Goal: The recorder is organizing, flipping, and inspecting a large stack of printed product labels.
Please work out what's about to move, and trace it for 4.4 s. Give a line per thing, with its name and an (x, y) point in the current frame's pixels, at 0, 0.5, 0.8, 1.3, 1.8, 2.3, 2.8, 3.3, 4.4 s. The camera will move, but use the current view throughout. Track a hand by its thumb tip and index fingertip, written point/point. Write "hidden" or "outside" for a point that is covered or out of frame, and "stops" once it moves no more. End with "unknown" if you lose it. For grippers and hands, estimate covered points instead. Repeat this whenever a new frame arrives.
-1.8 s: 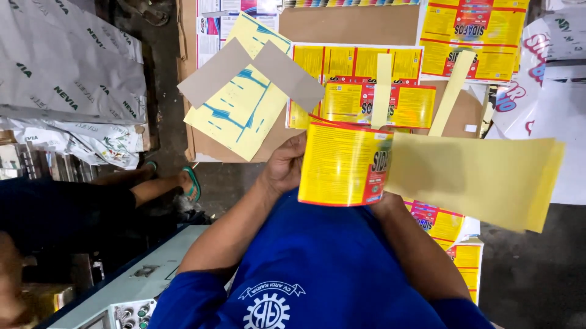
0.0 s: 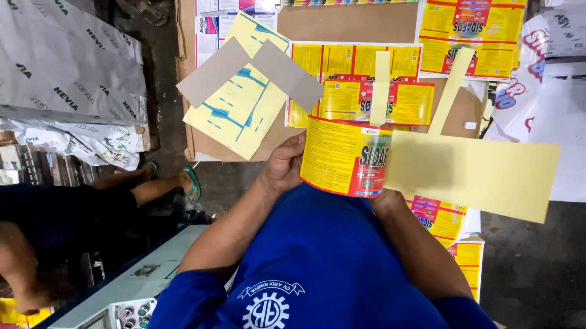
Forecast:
stack of yellow SIDAFOS labels: (366, 161) (365, 168) (357, 167) (363, 148) (357, 137) (342, 116) (344, 100) (331, 102) (323, 108)
left hand: (303, 142)/(324, 132) (301, 147)/(323, 136) (292, 137)/(316, 130) (268, 126)/(318, 130) (310, 127)/(311, 119) (284, 90)/(303, 85) (300, 73)/(328, 73) (325, 99)/(348, 99) (317, 98)/(336, 103)
right hand: (385, 145)/(367, 142) (394, 137)/(377, 139) (399, 132)/(387, 137) (419, 119)/(420, 130) (432, 125)/(425, 128) (421, 118)/(416, 94) (416, 92)/(409, 64) (429, 95)/(403, 74) (413, 120)/(396, 106)

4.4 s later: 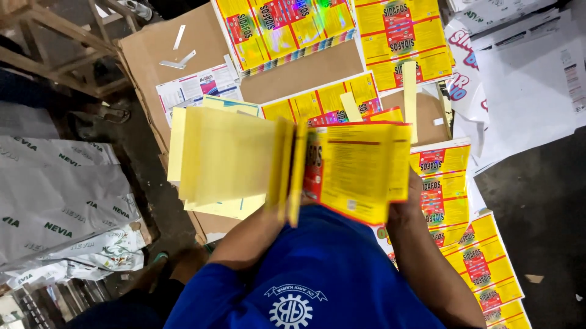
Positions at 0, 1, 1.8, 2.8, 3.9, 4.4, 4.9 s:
stack of yellow SIDAFOS labels: (320, 168) (321, 166) (322, 172) (322, 171) (321, 171) (323, 176) (308, 180)
left hand: (311, 159)/(328, 156) (308, 147)/(331, 149) (313, 152)/(334, 151) (310, 151)/(334, 152) (303, 154)/(321, 151) (268, 161)/(281, 154) (263, 165)/(270, 157)
right hand: (404, 157)/(384, 148) (406, 151)/(379, 136) (402, 158)/(377, 147) (400, 160)/(374, 149) (395, 164)/(373, 153) (384, 164)/(362, 152) (390, 167)/(366, 158)

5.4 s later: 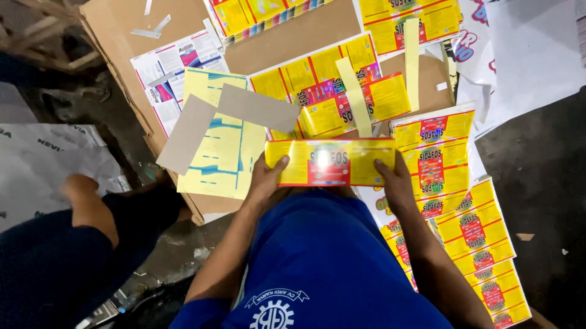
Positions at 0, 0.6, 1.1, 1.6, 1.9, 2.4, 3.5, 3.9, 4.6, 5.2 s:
stack of yellow SIDAFOS labels: (330, 164) (366, 115) (363, 109) (363, 110) (362, 110) (361, 108) (363, 107) (364, 108) (367, 107) (366, 112)
left hand: (287, 156)/(284, 146) (330, 126)/(309, 122) (320, 131)/(305, 119) (316, 132)/(313, 123) (320, 129)/(311, 119) (314, 122)/(310, 114) (329, 140)/(332, 90) (345, 142)/(334, 88) (354, 140)/(336, 86) (403, 60)/(380, 78)
right hand: (377, 160)/(379, 144) (408, 98)/(404, 92) (401, 91)/(401, 86) (399, 86)/(399, 87) (405, 87)/(400, 86) (404, 91)/(398, 88) (413, 82)/(401, 84) (410, 85)/(399, 83) (417, 84)/(404, 84) (380, 122)/(381, 109)

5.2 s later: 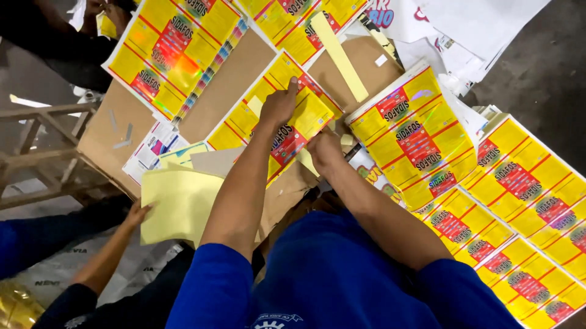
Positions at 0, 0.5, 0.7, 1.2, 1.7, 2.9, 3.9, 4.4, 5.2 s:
stack of yellow SIDAFOS labels: (291, 137) (288, 134) (287, 133) (282, 134) (291, 130) (278, 138) stops
pale yellow paper band strip: (308, 162) (308, 162) (308, 162) (308, 162) (308, 162) (308, 162) (295, 160) stops
left hand: (294, 78)/(293, 97) (296, 75)/(295, 94) (297, 76)/(297, 95) (230, 103)/(237, 101) (233, 170)/(257, 161) (281, 169)/(275, 160) (288, 170)/(284, 165) (287, 170)/(288, 168) (286, 170)/(288, 169)
right hand: (312, 137)/(308, 125) (314, 146)/(323, 118) (311, 144)/(318, 115) (339, 100)/(346, 87) (309, 81)/(313, 95) (320, 160)/(321, 156) (298, 161)/(298, 151) (292, 166)/(293, 160) (290, 167)/(290, 160)

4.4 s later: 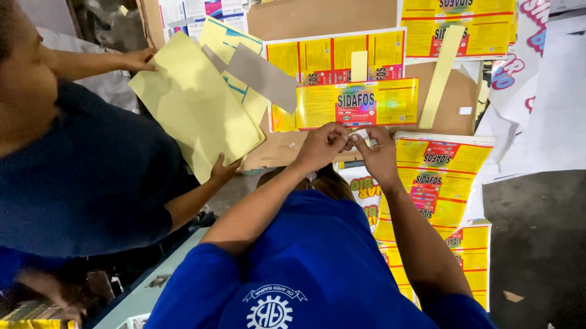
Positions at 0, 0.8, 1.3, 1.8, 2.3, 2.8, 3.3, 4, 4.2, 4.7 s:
left hand: (346, 137)/(346, 135) (349, 137)/(349, 137) (350, 137)/(349, 138) (353, 140)/(353, 142) (354, 143)/(354, 142) (359, 146)/(356, 143) (358, 140)/(358, 134) (356, 144)/(355, 137) (340, 143)/(339, 139) (347, 146)/(351, 145)
right hand: (354, 137)/(357, 133) (352, 137)/(357, 131) (354, 138)/(356, 136) (357, 142)/(359, 139) (360, 142)/(365, 135) (361, 147)/(364, 142) (369, 156)/(369, 155) (369, 152)/(371, 151) (366, 153)/(366, 153) (363, 144)/(365, 143)

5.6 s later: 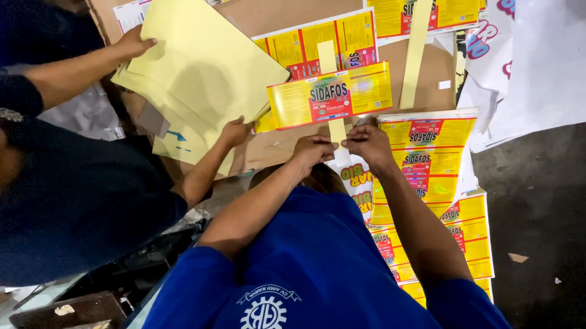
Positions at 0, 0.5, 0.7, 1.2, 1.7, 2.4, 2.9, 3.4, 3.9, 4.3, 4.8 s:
pale yellow paper band strip: (337, 132) (337, 131) (336, 132) (335, 129) (329, 63) (326, 58) (330, 84) (329, 83) (331, 95) (332, 96) (338, 95)
left hand: (336, 146)/(334, 143) (336, 143)/(334, 142) (330, 140)/(331, 142) (324, 136)/(314, 80) (313, 115)/(317, 68) (316, 115)/(319, 67) (316, 119)/(318, 78) (324, 119)/(328, 98) (323, 119)/(326, 103) (323, 119)/(327, 102) (326, 124)/(328, 105)
right hand: (343, 143)/(350, 136) (344, 142)/(349, 135) (343, 141)/(343, 138) (353, 67)/(358, 56) (330, 51)/(336, 44) (331, 50)/(336, 43) (343, 93)/(336, 89) (344, 97)/(336, 91) (356, 144)/(342, 141) (348, 144)/(335, 136) (327, 125)/(329, 106)

